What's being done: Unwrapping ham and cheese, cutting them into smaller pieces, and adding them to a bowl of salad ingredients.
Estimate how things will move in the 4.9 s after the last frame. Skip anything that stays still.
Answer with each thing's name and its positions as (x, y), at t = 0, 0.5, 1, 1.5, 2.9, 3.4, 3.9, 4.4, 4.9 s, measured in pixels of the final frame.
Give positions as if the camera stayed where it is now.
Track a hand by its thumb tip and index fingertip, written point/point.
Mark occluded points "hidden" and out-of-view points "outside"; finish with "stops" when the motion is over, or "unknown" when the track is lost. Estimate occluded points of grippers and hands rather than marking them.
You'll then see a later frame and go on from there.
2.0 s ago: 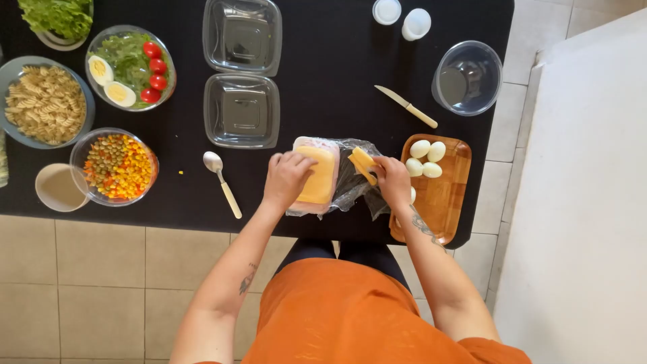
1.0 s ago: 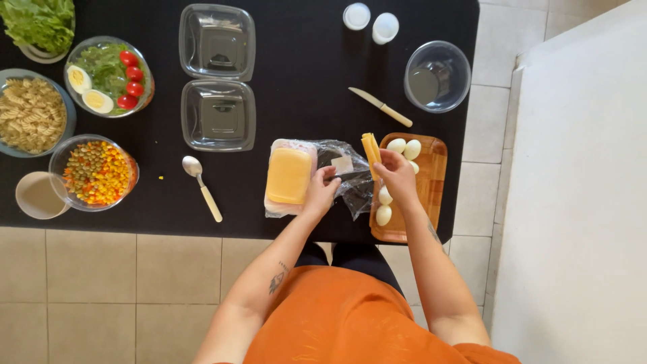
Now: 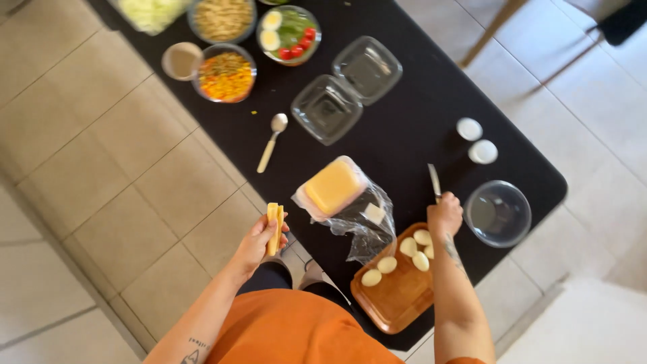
rolled yellow cheese slices: (274, 227) (196, 235) (59, 199) (92, 80) outside (70, 13) outside outside (106, 49)
knife with cream handle: (438, 196) (338, 220) (137, 192) (134, 85) (90, 11) (100, 17) (88, 16) (89, 10) (122, 52)
left hand: (274, 218)/(283, 214) (186, 225)/(213, 222) (45, 205)/(74, 190) (78, 70)/(103, 70) outside outside/(86, 4) (57, 2)/outside (26, 2)/outside (100, 47)/(125, 55)
right hand: (442, 206)/(443, 199) (335, 228)/(336, 222) (137, 198)/(132, 203) (105, 111)/(125, 85) (66, 1)/(95, 3) (72, 14)/(91, 21) (73, 2)/(94, 11) outside/(89, 7) (105, 44)/(124, 51)

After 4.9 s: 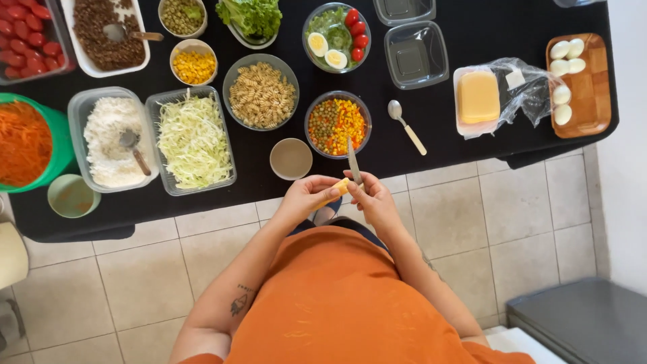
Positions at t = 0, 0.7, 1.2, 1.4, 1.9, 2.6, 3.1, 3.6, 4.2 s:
rolled yellow cheese slices: (338, 189) (350, 148) (341, 145) (341, 147) (341, 146) (338, 149) (339, 143) (341, 142) (342, 138)
knife with cream handle: (356, 174) (352, 142) (353, 140) (349, 140) (352, 139) stops
left hand: (341, 192)/(339, 180) (353, 146)/(348, 142) (349, 137)/(344, 136) (350, 139)/(345, 137) (348, 136)/(338, 131) (348, 135)/(333, 127) (345, 137)/(339, 136) (348, 136)/(342, 134) (347, 131)/(341, 129)
right hand: (347, 183)/(348, 175) (350, 143)/(351, 161) (354, 136)/(355, 159) (347, 138)/(344, 157) (353, 134)/(355, 157) (350, 136)/(349, 154) (356, 126)/(362, 151) stops

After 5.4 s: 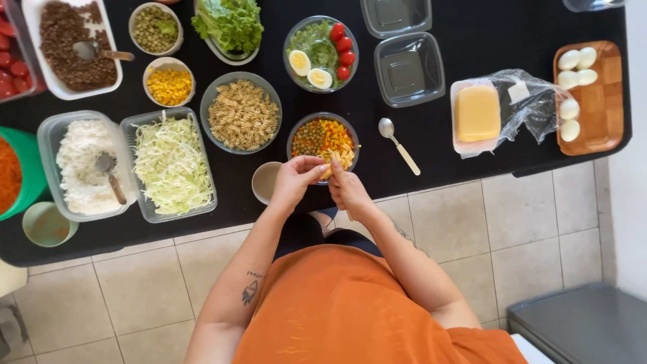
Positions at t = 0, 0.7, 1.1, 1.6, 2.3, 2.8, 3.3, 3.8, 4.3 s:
rolled yellow cheese slices: (327, 171) (323, 171) (323, 170) (322, 166) (333, 154) hidden hidden hidden hidden
knife with cream handle: (337, 173) (331, 177) (332, 178) (326, 170) (379, 162) (475, 118) (577, 89) (618, 98) (618, 98)
left hand: (327, 168)/(323, 160) (324, 166)/(312, 157) (322, 166)/(310, 157) (327, 164)/(312, 158) (337, 163)/(337, 143) (376, 138)/(376, 126) (491, 121)/(472, 104) (523, 132)/(483, 126) (500, 139)/(494, 148)
right hand: (333, 157)/(342, 184) (327, 161)/(336, 185) (335, 160)/(336, 186) (327, 168)/(326, 191) (379, 147)/(368, 173) (417, 146)/(424, 148) (535, 122)/(544, 100) (522, 142)/(529, 122) (498, 156)/(499, 119)

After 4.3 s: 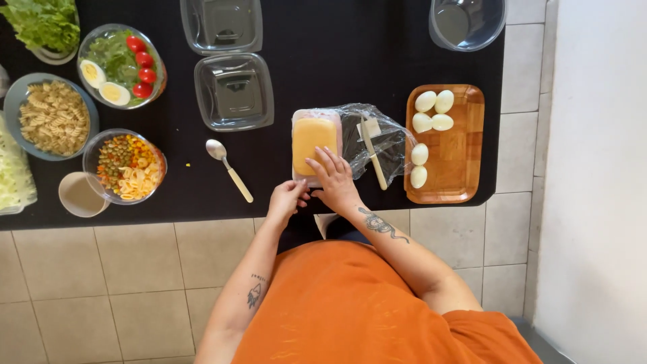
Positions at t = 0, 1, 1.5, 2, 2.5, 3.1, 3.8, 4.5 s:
stack of cheese slices on plastic sheet: (314, 146) (386, 129) (378, 125) stops
white tray of sliced ham: (316, 148) (316, 148) (316, 148) (316, 148) (316, 148) (316, 148) (314, 117) (316, 114)
pink ham slice: hidden (316, 147) (316, 147) (316, 147) (316, 147) (316, 147) (313, 117) (316, 114)
left hand: (306, 181)/(307, 189) (309, 168)/(304, 160) (299, 172)/(298, 175) (302, 172)/(303, 174) (302, 173)/(303, 171) (308, 182)/(305, 171) (303, 153)/(293, 138) (325, 148)/(321, 147)
right hand: (317, 196)/(307, 160) (383, 136)/(397, 128) (329, 180)/(328, 175) (325, 181)/(327, 173) (328, 180)/(331, 175) (330, 179)/(329, 172) (335, 148)/(340, 134) (341, 141)/(343, 136)

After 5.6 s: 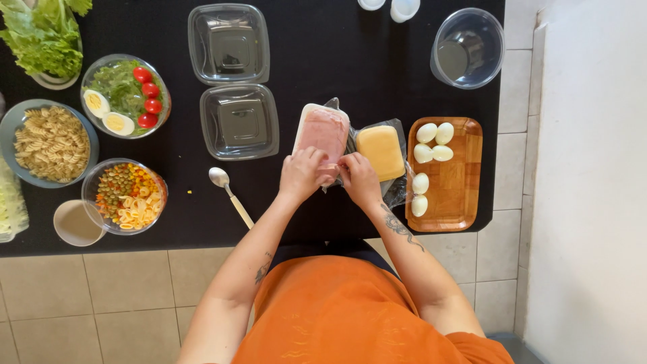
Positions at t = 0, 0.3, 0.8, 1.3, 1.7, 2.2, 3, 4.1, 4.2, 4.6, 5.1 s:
left hand: (327, 179)/(325, 160) (308, 167)/(306, 162) (305, 163)/(304, 159) (295, 166)/(298, 159) (301, 164)/(297, 164) (308, 158)/(305, 156) (310, 155)/(307, 155) (306, 155)/(308, 148) (304, 156)/(303, 150) (303, 157)/(301, 151) (305, 149)/(306, 144)
right hand: (339, 168)/(340, 166) (340, 163)/(340, 158) (334, 163)/(337, 160) (329, 162)/(332, 158) (330, 162)/(333, 159) (330, 158)/(332, 156) (325, 157)/(322, 153) (329, 153)/(330, 150) stops

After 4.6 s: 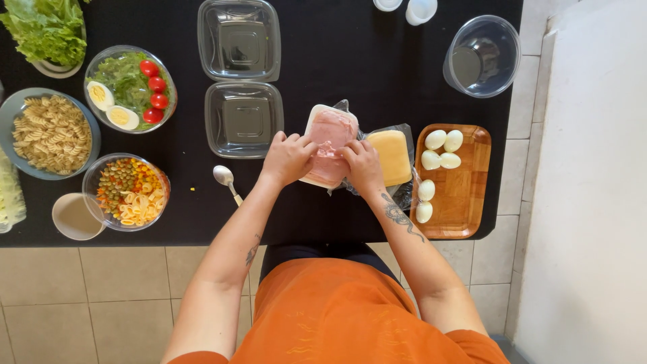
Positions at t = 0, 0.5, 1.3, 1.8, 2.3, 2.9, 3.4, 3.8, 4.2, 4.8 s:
knife with cream handle: hidden hidden (380, 205) (380, 205) (380, 205) (380, 205) (384, 207) (396, 223) (224, 223) (77, 216)
pink ham slice: (329, 149) (329, 147) (336, 136) (343, 127) (346, 116) (357, 90) (268, 188) (200, 256) (116, 259) (34, 241)
left hand: (311, 159)/(309, 153) (313, 151)/(315, 146) (327, 140)/(327, 137) (335, 132)/(336, 124) (337, 118)/(342, 110) (351, 90)/(354, 89) (259, 187)/(267, 180) (195, 255)/(211, 242) (103, 258)/(117, 244) (29, 238)/(43, 229)
right hand: (336, 159)/(339, 154) (340, 156)/(341, 151) (347, 145)/(349, 141) (352, 136)/(353, 125) (353, 129)/(354, 120) (383, 197)/(389, 193) (392, 238)/(397, 220) (410, 255)/(402, 251) (204, 249)/(201, 239) (42, 224)/(59, 247)

